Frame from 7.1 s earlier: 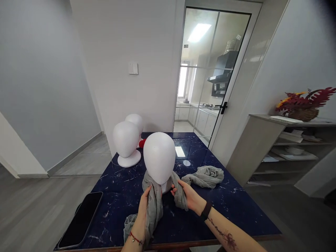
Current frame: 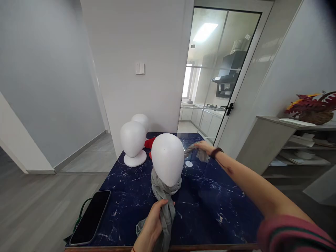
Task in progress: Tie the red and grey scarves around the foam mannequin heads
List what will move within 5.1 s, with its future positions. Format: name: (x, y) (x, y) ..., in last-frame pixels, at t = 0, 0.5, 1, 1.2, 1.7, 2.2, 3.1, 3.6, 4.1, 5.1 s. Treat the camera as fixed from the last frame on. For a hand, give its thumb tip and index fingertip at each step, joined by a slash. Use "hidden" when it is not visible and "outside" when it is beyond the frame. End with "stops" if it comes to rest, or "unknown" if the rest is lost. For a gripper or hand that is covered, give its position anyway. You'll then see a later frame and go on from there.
grey scarf: (164, 193) (172, 207) (171, 204) (173, 203) (173, 200) (171, 197) (170, 196) (172, 195) (171, 195) (166, 193)
left hand: (169, 201)/(169, 201) (165, 209)/(171, 204) (169, 211)/(169, 213) (171, 208)/(172, 211) (173, 204)/(170, 197) (170, 210)/(173, 196) (173, 202)/(172, 201) (173, 202)/(173, 195) (173, 197)/(173, 195) (163, 202)/(158, 203)
right hand: (191, 147)/(195, 149) (185, 215)/(183, 207) (183, 212)/(171, 215) (175, 223)/(171, 221) (196, 210)/(192, 208) (181, 222)/(178, 227) (179, 191)/(174, 192) (179, 190)/(176, 188) unknown

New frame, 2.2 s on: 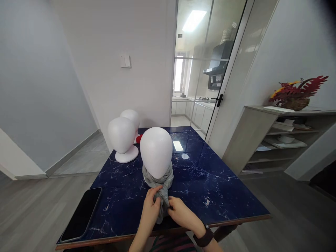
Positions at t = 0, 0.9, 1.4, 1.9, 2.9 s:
left hand: (159, 200)/(162, 187) (161, 193)/(162, 191) (162, 193)/(163, 186) (162, 187)/(163, 186) (152, 193)/(148, 195)
right hand: (170, 209)/(167, 214) (167, 182)/(164, 183) (168, 181)/(165, 179) unknown

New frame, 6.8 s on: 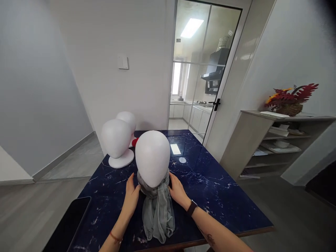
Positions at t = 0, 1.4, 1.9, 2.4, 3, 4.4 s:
grey scarf: (157, 204) (185, 166) (185, 145) (183, 144) stops
white foam mannequin head: (153, 159) (190, 138) (188, 125) stops
right hand: (169, 185)/(166, 172) (190, 155)/(191, 149) unknown

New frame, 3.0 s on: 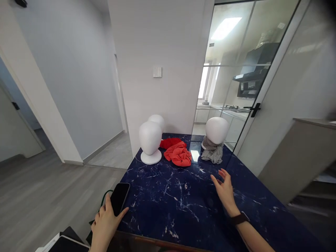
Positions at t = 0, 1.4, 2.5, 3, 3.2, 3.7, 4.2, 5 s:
white foam mannequin head: (150, 140) (150, 140) (150, 140) (160, 145) (165, 147) (180, 153) stops
bright red scarf: (178, 155) (178, 155) (178, 155) (176, 153) (181, 155) (209, 170) (215, 172) (218, 174)
left hand: (124, 204)/(106, 195) (126, 192)/(112, 185) (158, 153)/(145, 149) unknown
right hand: (212, 176)/(221, 169) (199, 181)/(203, 174) (191, 180)/(192, 172) (177, 162)/(175, 153) (184, 163)/(181, 158) (213, 183)/(210, 177) (227, 184)/(225, 180) (239, 183)/(231, 174)

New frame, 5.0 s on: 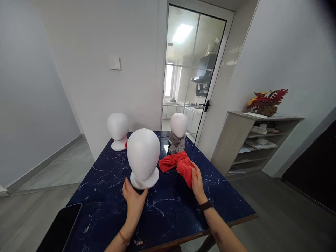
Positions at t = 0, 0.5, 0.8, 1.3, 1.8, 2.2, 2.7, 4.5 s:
bright red scarf: (180, 165) (175, 197) (170, 194) (167, 196) (146, 201) (126, 205) (171, 161) (176, 117)
left hand: (146, 186)/(127, 178) (164, 217)/(165, 207) (155, 201)/(154, 194) (137, 208)/(146, 194) unknown
right hand: (194, 170)/(189, 164) (165, 245)/(159, 222) (164, 225)/(164, 209) (207, 190)/(204, 187) outside/(144, 207) (162, 207)/(152, 203) (201, 133)/(194, 117) (234, 109)/(245, 121)

